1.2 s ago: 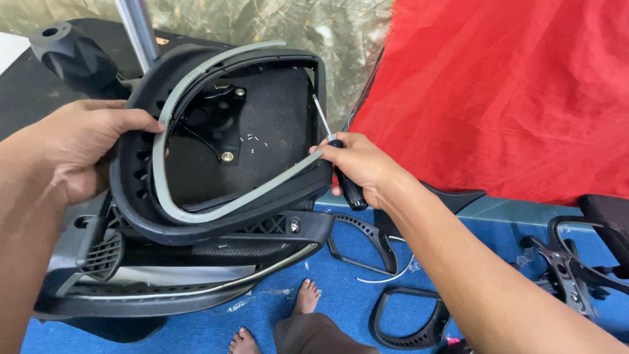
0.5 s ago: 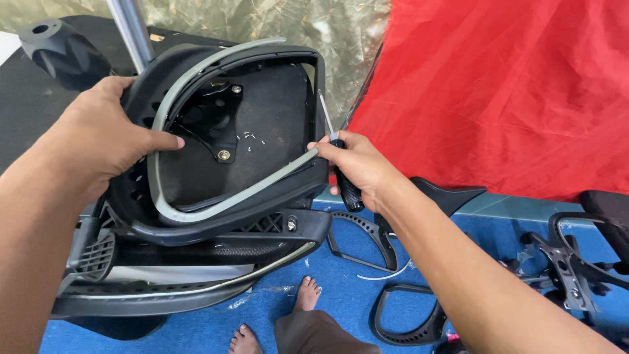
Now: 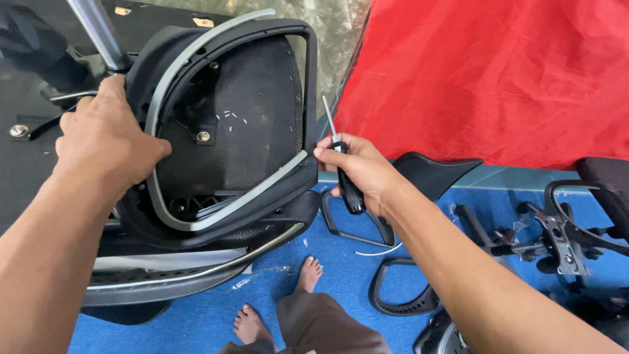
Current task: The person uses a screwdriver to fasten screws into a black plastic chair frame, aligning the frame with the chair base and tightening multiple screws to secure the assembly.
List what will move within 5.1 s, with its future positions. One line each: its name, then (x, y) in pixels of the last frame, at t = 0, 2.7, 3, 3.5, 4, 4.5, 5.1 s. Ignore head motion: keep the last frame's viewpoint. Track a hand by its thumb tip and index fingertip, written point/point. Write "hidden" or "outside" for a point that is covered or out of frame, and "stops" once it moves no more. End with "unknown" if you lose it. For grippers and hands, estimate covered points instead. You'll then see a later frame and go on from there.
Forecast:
black plastic armrest frame: (143, 88) hidden (105, 63) (151, 66) (156, 67) (160, 67) (161, 70)
grey curved trim strip: (153, 189) hidden (136, 232) (147, 196) (146, 204) (143, 216) (147, 211)
black-handled screwdriver: (340, 152) (373, 186) (362, 143) (328, 133) stops
right hand: (316, 151)/(318, 148) (365, 192)/(360, 186) (345, 148)/(344, 151) (303, 145)/(313, 142) stops

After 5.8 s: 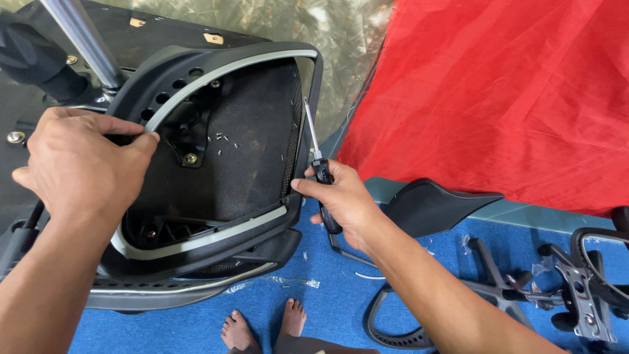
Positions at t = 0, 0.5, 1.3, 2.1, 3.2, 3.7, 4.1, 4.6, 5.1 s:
black plastic armrest frame: (143, 92) (144, 95) (142, 99) (142, 110) (351, 151) (325, 226) (305, 218) (276, 193) (267, 196)
grey curved trim strip: (118, 239) (126, 226) (125, 223) (145, 208) hidden (347, 141) hidden hidden hidden
black-handled screwdriver: (321, 170) (320, 170) (319, 166) (359, 144) (367, 192) (375, 200) (364, 181) (337, 155) (331, 157)
left hand: (147, 144)/(134, 138) (153, 141)/(137, 139) (155, 144)/(95, 107) (172, 159)/(134, 136) (310, 195)/(298, 197) (324, 217)/(342, 236) (298, 201)/(329, 226) (157, 159)/(201, 173) (105, 148)/(132, 165)
right hand: (294, 183)/(306, 180) (292, 183)/(306, 179) (294, 179)/(306, 175) (327, 148)/(345, 152) (348, 146)/(343, 152) (363, 167)/(332, 159) (351, 149)/(321, 142) (313, 129)/(290, 129) (304, 135)/(289, 137)

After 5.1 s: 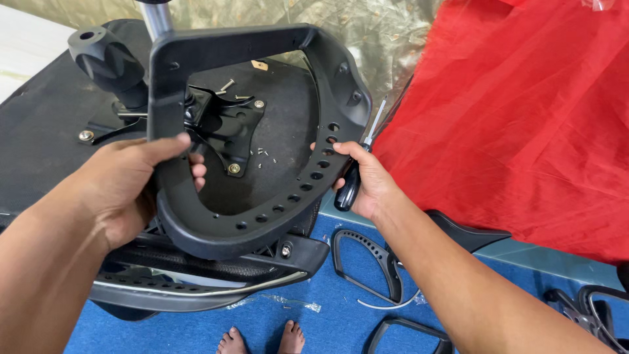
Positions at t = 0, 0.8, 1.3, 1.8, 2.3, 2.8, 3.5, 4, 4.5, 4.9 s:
black plastic armrest frame: (300, 193) (300, 196) (298, 196) (305, 186) (303, 181) (306, 180) (294, 187) stops
black-handled screwdriver: (358, 166) (353, 161) (356, 161) (353, 161) (351, 164) (353, 163) (351, 161) (353, 159) (356, 158) (358, 150)
left hand: (181, 131)/(195, 149) (192, 160)/(191, 166) (192, 157)/(191, 155) (203, 181)/(195, 168) (190, 165)/(191, 174) (207, 190)/(205, 189) (205, 193)/(213, 207) (206, 189)/(217, 203) (210, 189)/(214, 192) (216, 185)/(224, 193)
right hand: (337, 144)/(322, 146) (331, 147)/(331, 157) (330, 149)/(333, 159) (327, 150)/(326, 156) (323, 152)/(324, 160) (325, 151)/(325, 159) (324, 148)/(325, 156) (326, 144)/(328, 155) (329, 144)/(332, 154) (330, 138)/(336, 146)

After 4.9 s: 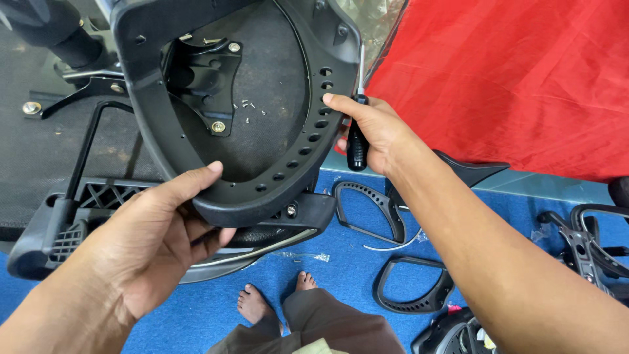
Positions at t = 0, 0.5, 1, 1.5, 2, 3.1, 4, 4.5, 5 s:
black plastic armrest frame: (299, 157) (303, 151) (303, 132) (305, 131) (309, 130) (305, 136) (297, 153) (299, 151) (294, 153)
black-handled screwdriver: (360, 108) (360, 118) (361, 106) (361, 101) (364, 99) (354, 112) (361, 110) (364, 110) (358, 79)
left hand: (209, 172)/(219, 180) (207, 169)/(208, 169) (188, 147)/(197, 143) (185, 154)/(193, 164) (192, 155)/(201, 160) (196, 157)/(195, 156) (198, 167)/(199, 164) (194, 163)/(198, 167) (191, 164)/(187, 157)
right hand: (327, 99)/(333, 106) (330, 107)/(331, 110) (330, 95)/(337, 94) (330, 90)/(338, 89) (333, 89)/(339, 88) (325, 103)/(330, 103) (323, 104)/(334, 114) (326, 107)/(337, 113) (321, 88)/(323, 80)

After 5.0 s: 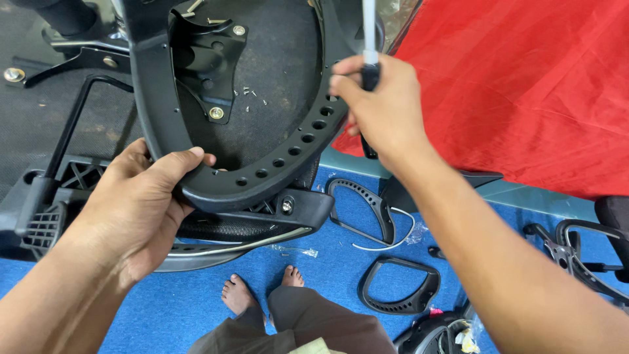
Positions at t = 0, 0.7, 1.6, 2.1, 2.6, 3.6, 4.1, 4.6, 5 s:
black plastic armrest frame: (301, 146) (288, 161) (273, 186) (276, 183) (274, 182) (301, 149) stops
black-handled screwdriver: (371, 77) (265, 83) (233, 133) (234, 134) (244, 129) (292, 77) (299, 81) (295, 84) (279, 74)
left hand: (195, 149)/(191, 141) (197, 154)/(195, 154) (202, 145)/(203, 153) (202, 153)/(203, 156) (199, 148)/(200, 155) stops
right hand: (333, 83)/(335, 75) (267, 104)/(266, 92) (213, 172)/(220, 172) (219, 177)/(221, 165) (217, 165)/(222, 167) (315, 56)/(328, 20) (325, 19)/outside (317, 24)/outside (291, 10)/outside

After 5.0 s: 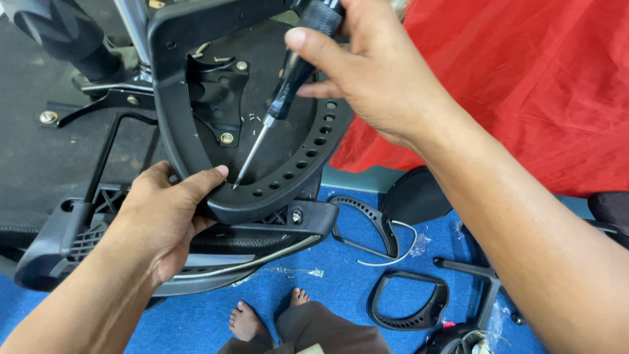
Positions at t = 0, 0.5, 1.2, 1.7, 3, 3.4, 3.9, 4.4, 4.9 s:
black-handled screwdriver: (287, 90) (264, 88) (269, 90) (264, 96) (273, 92) (278, 95) stops
left hand: (219, 166)/(213, 166) (220, 164)/(211, 167) (220, 165)/(212, 166) (221, 165)/(213, 166) (216, 171)/(218, 178) stops
right hand: (297, 37)/(297, 4) (264, 26)/outside (275, 42)/outside (267, 64)/outside (288, 40)/outside (285, 38)/outside (285, 35)/outside (299, 43)/outside (286, 36)/outside

